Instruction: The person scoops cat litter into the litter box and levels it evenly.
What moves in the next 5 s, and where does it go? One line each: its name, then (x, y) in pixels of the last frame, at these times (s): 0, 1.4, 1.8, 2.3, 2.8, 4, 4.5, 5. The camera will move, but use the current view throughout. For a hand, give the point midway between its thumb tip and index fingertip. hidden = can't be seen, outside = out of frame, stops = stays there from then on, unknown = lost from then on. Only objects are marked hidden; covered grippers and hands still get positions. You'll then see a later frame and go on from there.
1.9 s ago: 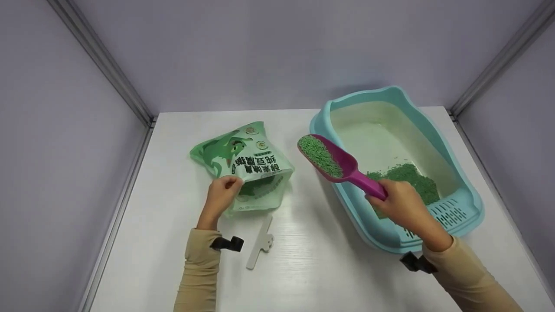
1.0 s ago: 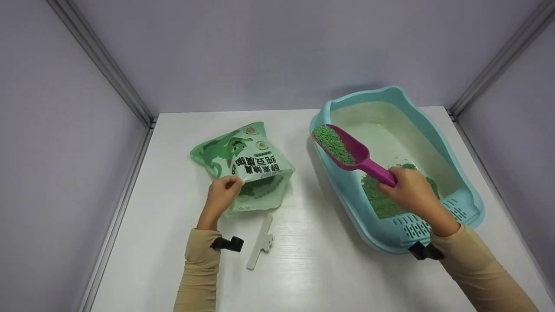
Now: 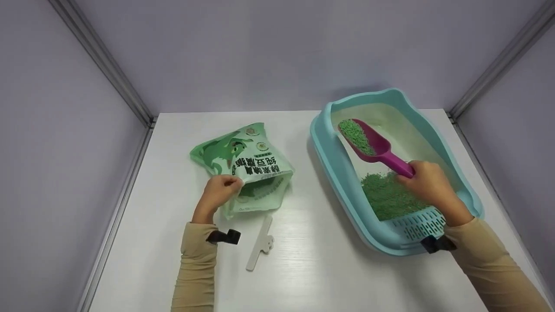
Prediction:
right hand: (401, 178) (405, 154) (408, 150) (410, 149) (405, 151) (404, 145) (401, 142) (410, 141)

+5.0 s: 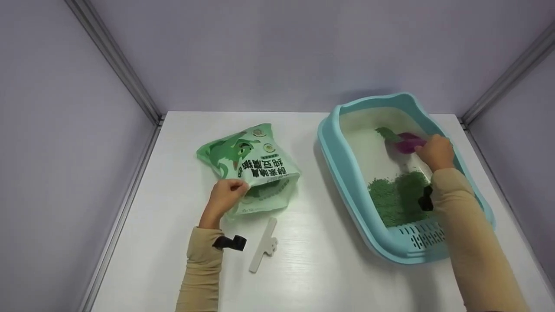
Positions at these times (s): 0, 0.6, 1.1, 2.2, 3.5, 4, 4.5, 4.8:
right hand: (420, 147) (436, 157) (444, 166) (456, 180) (438, 190) (429, 193) stops

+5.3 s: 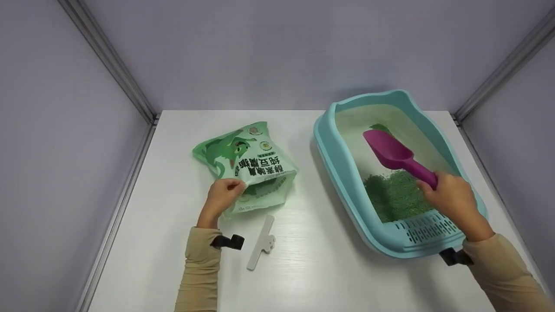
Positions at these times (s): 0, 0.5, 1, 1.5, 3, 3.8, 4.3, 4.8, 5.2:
right hand: (424, 182) (419, 183) (411, 185) (399, 191) (368, 208) (344, 214) (330, 217) (321, 217) (316, 216)

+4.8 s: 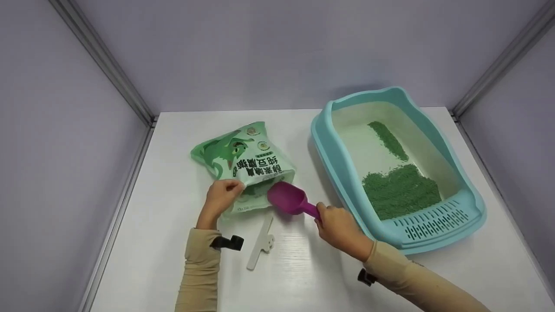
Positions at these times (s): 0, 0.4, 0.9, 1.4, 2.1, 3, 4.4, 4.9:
right hand: (320, 216) (315, 215) (309, 212) (303, 209) (296, 202) (291, 200) (307, 218) (317, 231)

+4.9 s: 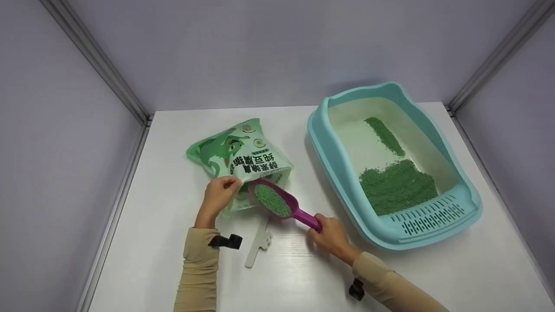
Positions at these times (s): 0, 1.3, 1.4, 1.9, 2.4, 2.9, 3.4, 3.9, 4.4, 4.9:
right hand: (314, 227) (322, 227) (322, 227) (326, 226) (332, 225) (338, 221) (343, 214) (352, 209) (359, 207) (374, 198)

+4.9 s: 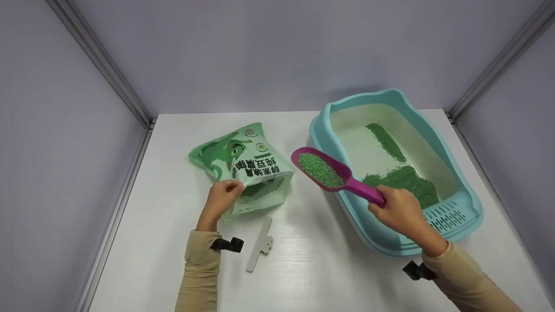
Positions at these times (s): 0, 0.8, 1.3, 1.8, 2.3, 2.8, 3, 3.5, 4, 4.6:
right hand: (376, 203) (390, 193) (396, 190) (406, 189) (415, 183) (419, 170) (420, 166) (418, 162) (415, 157) (403, 156)

